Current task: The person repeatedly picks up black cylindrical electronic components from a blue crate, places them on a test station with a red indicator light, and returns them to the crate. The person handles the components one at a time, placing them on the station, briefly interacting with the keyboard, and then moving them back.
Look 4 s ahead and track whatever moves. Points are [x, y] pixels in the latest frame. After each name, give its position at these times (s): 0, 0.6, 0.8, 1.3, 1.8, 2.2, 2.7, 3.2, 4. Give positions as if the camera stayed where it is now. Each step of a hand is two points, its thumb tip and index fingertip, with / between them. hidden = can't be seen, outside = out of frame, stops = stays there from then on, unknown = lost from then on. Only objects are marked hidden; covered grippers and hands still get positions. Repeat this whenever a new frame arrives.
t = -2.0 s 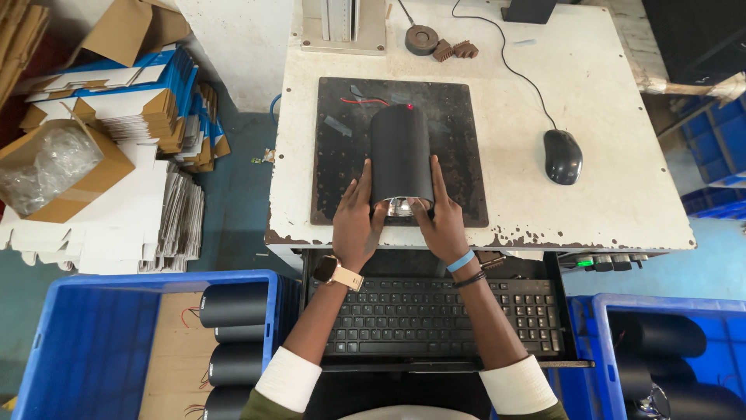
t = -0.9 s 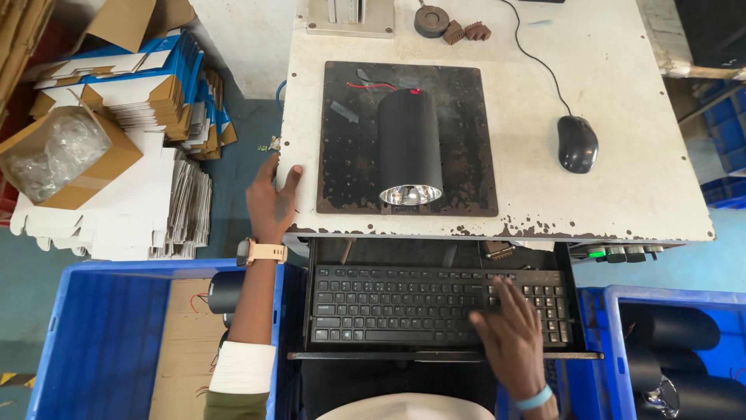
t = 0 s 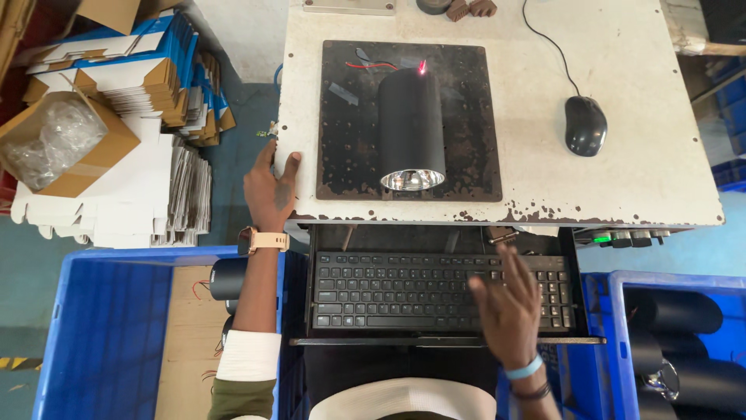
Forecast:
left hand: [299, 153]/[274, 142] [299, 153]/[278, 141] [301, 152]/[277, 140] [301, 151]/[279, 141] [302, 152]/[279, 141] [301, 152]/[279, 141] [300, 152]/[278, 141] [300, 152]/[277, 141] [421, 110]/[362, 83]
right hand: [474, 284]/[486, 296] [504, 160]/[503, 157] stops

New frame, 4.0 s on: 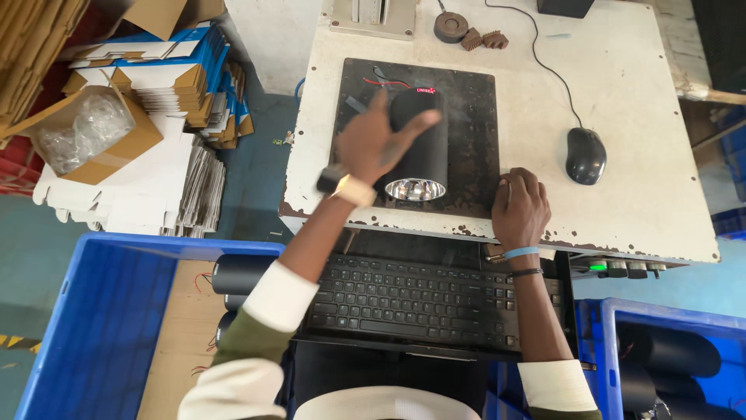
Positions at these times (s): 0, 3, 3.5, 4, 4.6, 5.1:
black cylindrical lamp: hidden outside [412, 151] [411, 143] stops
left hand: [427, 126]/[375, 98] [424, 242]/[427, 199] [406, 203]/[372, 133] [397, 183]/[378, 132] [392, 185]/[375, 139] [390, 184]/[374, 138]
right hand: [505, 183]/[504, 179] outside [421, 226]/[448, 150] [420, 185]/[448, 140] stops

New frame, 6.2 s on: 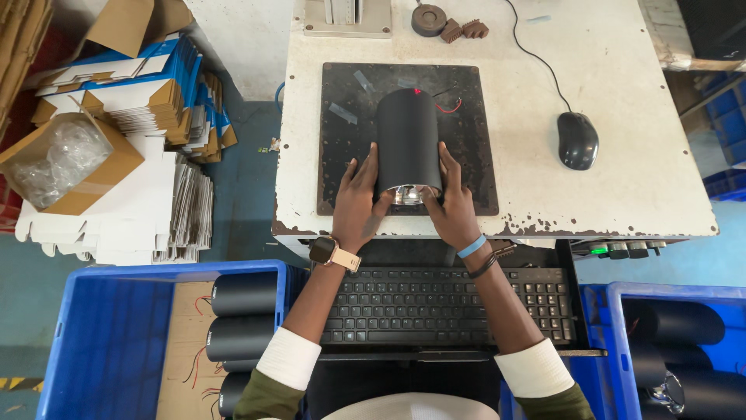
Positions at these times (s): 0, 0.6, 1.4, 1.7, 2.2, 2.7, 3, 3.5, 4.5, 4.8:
left hand: [389, 190]/[369, 143] [388, 192]/[367, 143] [374, 188]/[338, 130] [317, 161]/[289, 145] [323, 167]/[301, 157] stops
right hand: [425, 186]/[446, 143] [421, 187]/[445, 141] [475, 336]/[482, 319] [493, 278]/[501, 270] [503, 174]/[499, 167] [488, 166]/[537, 130] [488, 167]/[529, 133] [505, 159]/[556, 137] [503, 166]/[530, 154] [502, 169]/[524, 159]

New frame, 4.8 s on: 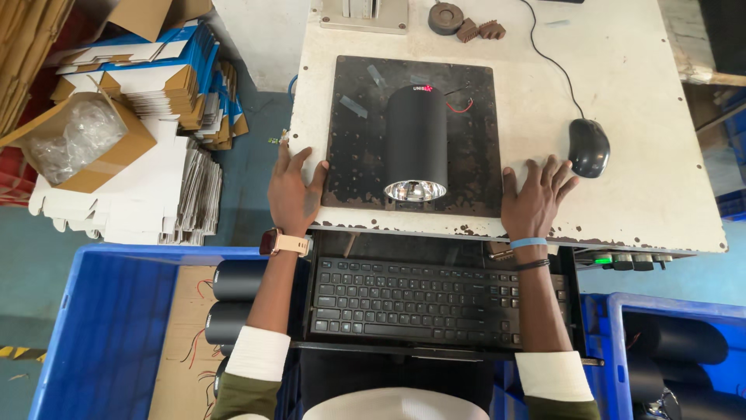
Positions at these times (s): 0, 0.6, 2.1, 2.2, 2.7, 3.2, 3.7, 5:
black cylindrical lamp: [416, 142] [416, 142] [227, 371] [216, 367] stops
black cylindrical lamp: [646, 378] [646, 378] [646, 378] [646, 378] [646, 378] [646, 378] [610, 374] [416, 157]
left hand: [326, 163]/[310, 150] [434, 143]/[371, 95] [247, 349]/[200, 377] [249, 331]/[190, 345] [328, 142]/[313, 131] [303, 160]/[285, 149] unknown

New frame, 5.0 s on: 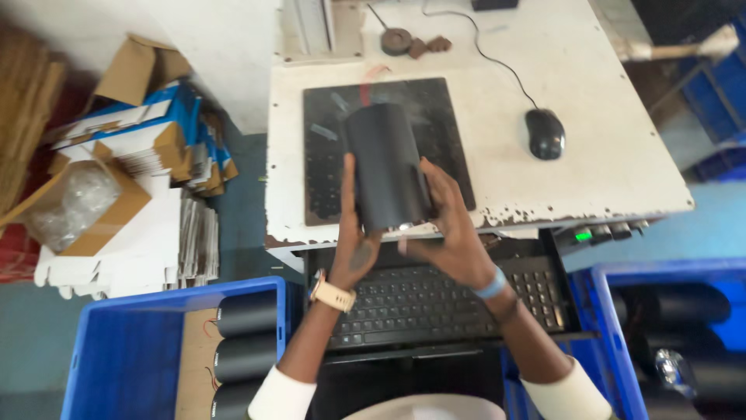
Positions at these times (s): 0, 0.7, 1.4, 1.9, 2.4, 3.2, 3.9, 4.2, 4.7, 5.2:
left hand: [397, 215]/[349, 157] [378, 193]/[351, 153] [375, 197]/[351, 152] [374, 195]/[350, 151] [377, 195]/[350, 150] [376, 196]/[344, 149] [318, 175]/[274, 150] [313, 182]/[293, 174] stops
right hand: [404, 239]/[422, 169] [400, 188]/[417, 148] [400, 193]/[418, 150] [398, 194]/[417, 151] [398, 193]/[417, 150] [424, 220]/[440, 186] [469, 297]/[478, 300] [483, 195]/[489, 194] [471, 169]/[478, 173] [471, 169]/[478, 173]

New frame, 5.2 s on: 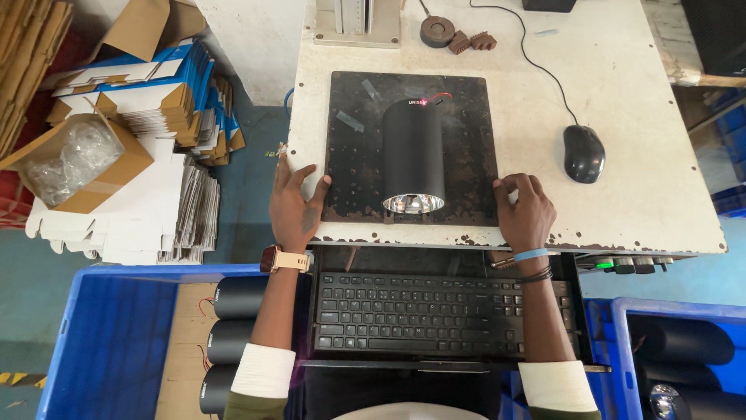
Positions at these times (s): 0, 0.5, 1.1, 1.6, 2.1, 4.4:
black cylindrical lamp: [696, 404] [696, 404] [696, 404] [696, 404] [696, 404] [739, 393]
right hand: [498, 182]/[505, 186] [497, 181]/[505, 185] [497, 182]/[504, 186] [481, 185]/[522, 148] [480, 184]/[514, 149] [654, 344]/[699, 357]

